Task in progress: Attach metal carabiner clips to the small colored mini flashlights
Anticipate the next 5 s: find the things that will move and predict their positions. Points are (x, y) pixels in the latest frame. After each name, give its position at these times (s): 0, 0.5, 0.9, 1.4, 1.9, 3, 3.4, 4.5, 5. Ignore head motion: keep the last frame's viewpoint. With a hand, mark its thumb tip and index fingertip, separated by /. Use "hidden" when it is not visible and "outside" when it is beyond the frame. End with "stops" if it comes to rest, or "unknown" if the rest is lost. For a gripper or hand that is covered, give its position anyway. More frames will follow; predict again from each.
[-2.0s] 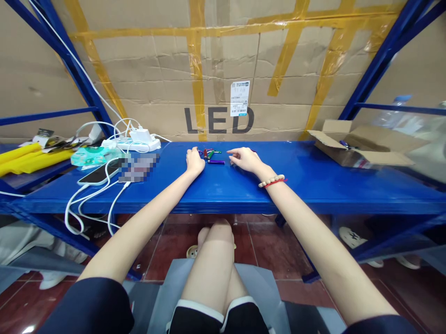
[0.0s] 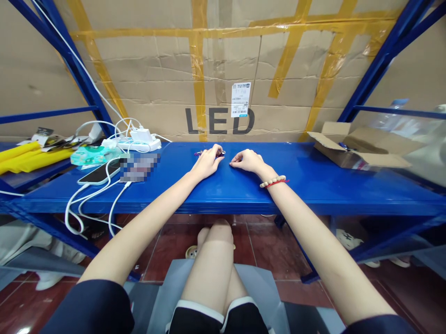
small metal carabiner clip: (231, 165) (231, 165) (231, 165) (231, 165) (231, 165) (230, 165) (230, 165) (225, 154) (233, 157)
right hand: (231, 164)/(232, 165) (231, 164)/(232, 164) (232, 164)/(232, 164) (232, 164)/(231, 165) (232, 164)/(231, 164) (231, 164)/(230, 164) (231, 163)/(230, 163) (225, 156)/(224, 154) (236, 157)/(239, 156)

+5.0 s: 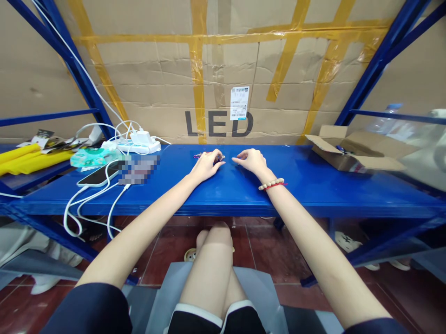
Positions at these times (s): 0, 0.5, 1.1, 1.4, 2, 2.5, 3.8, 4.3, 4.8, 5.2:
right hand: (234, 159)/(238, 158) (235, 165)/(236, 164) (225, 154)/(229, 154) (225, 154)/(225, 152) (226, 158)/(225, 155) (228, 155)/(228, 158) (226, 165)/(232, 168) (224, 157)/(229, 163) (226, 157)/(226, 157) (225, 158)/(226, 157)

